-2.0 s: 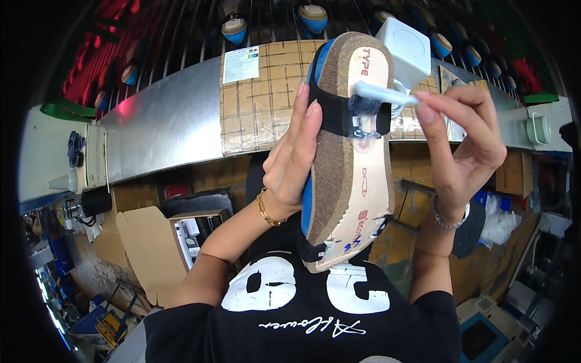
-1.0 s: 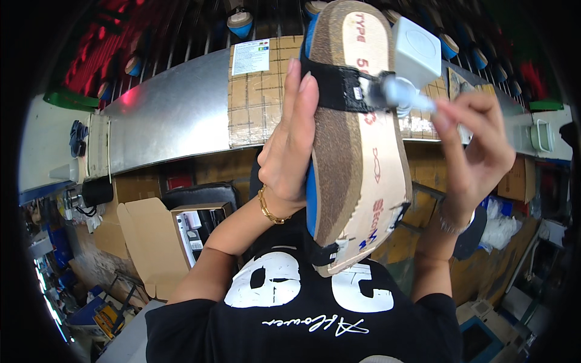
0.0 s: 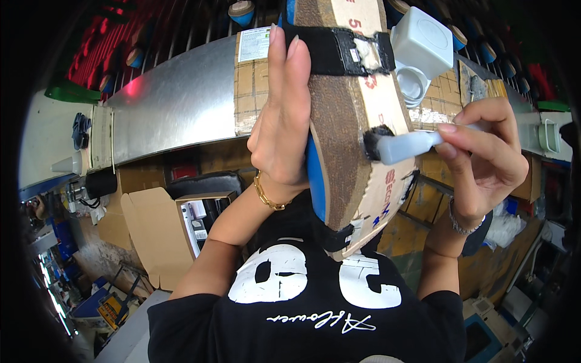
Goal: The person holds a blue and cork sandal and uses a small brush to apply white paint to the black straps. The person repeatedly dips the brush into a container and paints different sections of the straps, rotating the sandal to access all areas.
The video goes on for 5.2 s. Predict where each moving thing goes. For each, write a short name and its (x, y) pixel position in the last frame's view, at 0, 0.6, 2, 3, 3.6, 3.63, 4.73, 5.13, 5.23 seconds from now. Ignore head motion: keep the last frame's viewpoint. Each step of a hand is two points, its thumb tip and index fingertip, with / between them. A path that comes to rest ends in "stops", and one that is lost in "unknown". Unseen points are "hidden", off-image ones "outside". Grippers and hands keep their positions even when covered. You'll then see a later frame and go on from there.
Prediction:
small brush with pale handle: (413, 143) (394, 191) (364, 176) (380, 207) (453, 102) (446, 96) (403, 108) (410, 86) (413, 101)
blue cork sandal with blue scribble: (354, 123) (353, 125) (327, 101) (316, 126) (293, 91) (297, 96) (365, 128) (373, 132) (372, 132)
left hand: (308, 89)/(275, 35) (333, 87)/(278, 32) (313, 68)/(253, 19) (319, 88)/(306, 41) (264, 97)/(278, 55) (236, 95)/(276, 52) (299, 64)/(377, 77) (311, 80)/(384, 97) (310, 81)/(386, 99)
right hand: (435, 144)/(441, 122) (416, 197)/(423, 174) (391, 177)/(389, 161) (397, 194)/(401, 185) (458, 117)/(461, 104) (453, 113)/(455, 102) (427, 117)/(435, 100) (439, 103)/(444, 83) (440, 112)/(444, 91)

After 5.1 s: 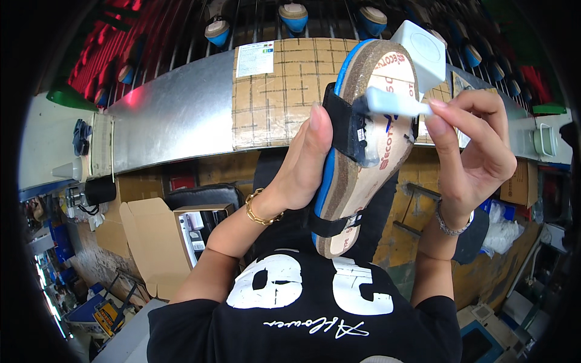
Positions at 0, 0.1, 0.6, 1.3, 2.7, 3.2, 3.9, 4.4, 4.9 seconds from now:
small brush with pale handle: (399, 104) (402, 119) (391, 103) (386, 105) (373, 208) (372, 172) (367, 227) (360, 195) (374, 218)
blue cork sandal with blue scribble: (363, 150) (362, 150) (354, 150) (355, 148) (333, 141) (281, 111) (300, 118) (326, 130) (315, 133)
left hand: (303, 103)/(376, 114) (301, 105)/(377, 116) (278, 69)/(371, 78) (277, 66)/(376, 85) (258, 67)/(344, 70) (176, 92)/(226, 46) (216, 46)/(284, 34) (252, 32)/(319, 36) (243, 40)/(316, 43)
right hand: (428, 119)/(432, 100) (428, 128)/(432, 108) (416, 125)/(420, 106) (415, 117)/(418, 97) (397, 208)/(394, 181) (386, 178)/(388, 160) (383, 207)/(379, 196) (382, 192)/(379, 183) (381, 210)/(382, 195)

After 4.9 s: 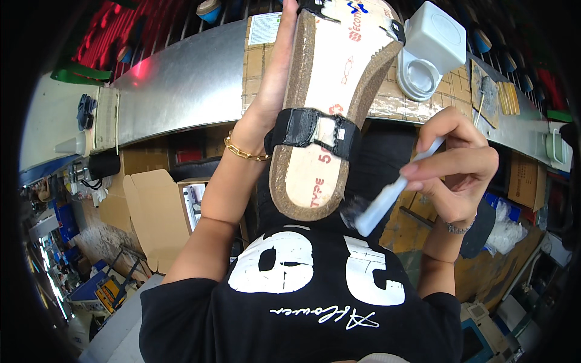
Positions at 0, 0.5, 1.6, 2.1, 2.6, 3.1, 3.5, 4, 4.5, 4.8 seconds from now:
small brush with pale handle: (392, 192) (355, 18) (388, 73) (444, 89) (438, 94) (470, 74) (429, 69) (442, 110) (425, 92) (424, 72)
blue cork sandal with blue scribble: (331, 100) (312, 89) (154, 28) hidden hidden hidden hidden hidden hidden hidden
blue cork sandal stamped 507: (209, 9) (209, 9) (209, 9) outside (228, 16) (355, 124) (379, 127) (382, 132) (367, 104) (376, 106)
left hand: outside/(336, 10) (249, 18)/(328, 28) outside/(174, 4) (132, 5)/outside (142, 79)/(172, 14) (354, 103)/(322, 56) (363, 119)/(348, 57) (362, 127)/(358, 59) (346, 76)/(318, 22) (339, 70)/(313, 18)
right hand: (400, 185)/(403, 167) (386, 37)/(380, 24) (391, 82)/(387, 70) (456, 105)/(457, 95) (447, 101)/(447, 97) (477, 93)/(486, 80) (456, 93)/(466, 73) (465, 118)/(470, 97) (446, 110)/(454, 87) (458, 104)/(467, 83)

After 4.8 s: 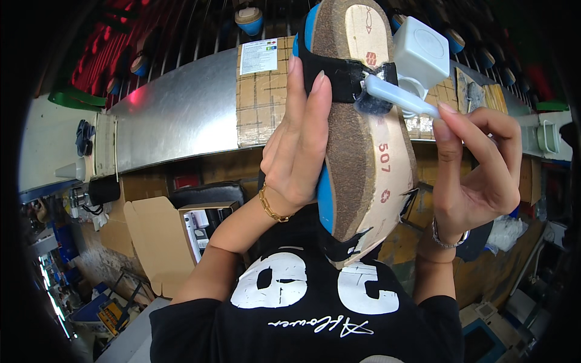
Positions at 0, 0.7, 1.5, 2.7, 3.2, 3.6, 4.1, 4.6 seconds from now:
small brush with pale handle: (404, 100) (403, 178) (381, 86) (365, 192) (363, 230) (373, 216) (408, 213) (419, 101)
blue cork sandal stamped 507: (361, 136) (352, 136) (342, 127) (334, 116) (324, 124) (316, 142) (292, 142) (283, 125)
left hand: (324, 107)/(298, 52) (337, 117)/(297, 51) (341, 97)/(278, 43) (327, 97)/(267, 37) (315, 97)/(289, 43) (329, 106)/(312, 52) (307, 110)/(301, 67) (223, 72)/(319, 66)
right hand: (439, 126)/(445, 106) (418, 178)/(427, 161) (408, 101)/(409, 82) (393, 194)/(393, 180) (387, 202)/(379, 200) (391, 188)/(391, 182) (414, 194)/(420, 175) (432, 111)/(434, 107)

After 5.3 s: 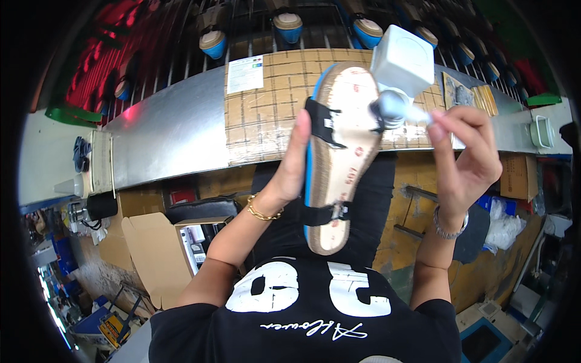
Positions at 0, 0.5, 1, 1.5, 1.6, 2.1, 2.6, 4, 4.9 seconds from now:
small brush with pale handle: (409, 112) (390, 136) (379, 104) (365, 115) (369, 117) (374, 144) (366, 193) (351, 210) (352, 210)
blue cork sandal stamped 507: (340, 156) (357, 166) (351, 165) (339, 153) (340, 153) (341, 166) (329, 159) (267, 125) (314, 152)
left hand: (291, 105)/(349, 108) (306, 143)/(367, 135) (271, 106)/(363, 102) (258, 98)/(347, 88) (258, 98)/(350, 91) (252, 91)/(359, 90) (225, 84)/(327, 71) (156, 123)/(219, 63) (238, 59)/(313, 57)
right hand: (429, 123)/(437, 109) (416, 139)/(423, 122) (405, 132)/(405, 114) (398, 140)/(404, 124) (405, 142)/(410, 124) (398, 142)/(398, 125) (394, 187)/(388, 166) (372, 202)/(366, 186) (371, 217)/(368, 209)

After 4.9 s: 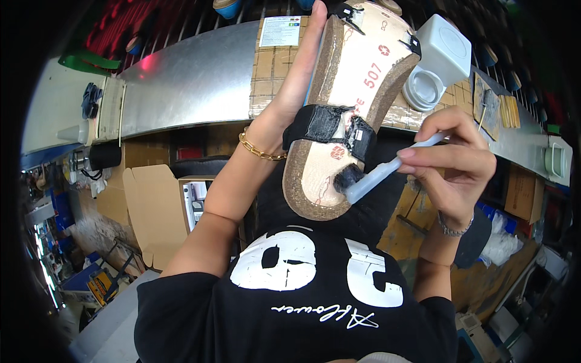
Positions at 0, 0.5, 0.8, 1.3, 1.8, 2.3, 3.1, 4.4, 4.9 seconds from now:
small brush with pale handle: (386, 170) (379, 179) (395, 95) (390, 12) (393, 75) (371, 87) (441, 97) (434, 106) (452, 93)
blue cork sandal stamped 507: (350, 107) (344, 96) (344, 96) (332, 93) (167, 19) (170, 15) hidden hidden hidden
blue cork sandal marked 42: (227, 7) (227, 7) (227, 7) (227, 7) (227, 7) (227, 7) (207, 2) (376, 126) (383, 132)
left hand: outside/(364, 16) outside/(359, 15) outside/(367, 24) (278, 12)/(357, 36) (148, 24)/(173, 9) (151, 17)/(163, 18) (149, 28)/(222, 5) (349, 105)/(321, 56) (344, 109)/(311, 55)
right hand: (403, 181)/(406, 170) (399, 177)/(397, 162) (416, 109)/(422, 89) (415, 27)/(415, 16) (401, 82)/(404, 68) (380, 90)/(383, 77) (453, 110)/(455, 101) (453, 116)/(463, 97) (476, 107)/(486, 88)

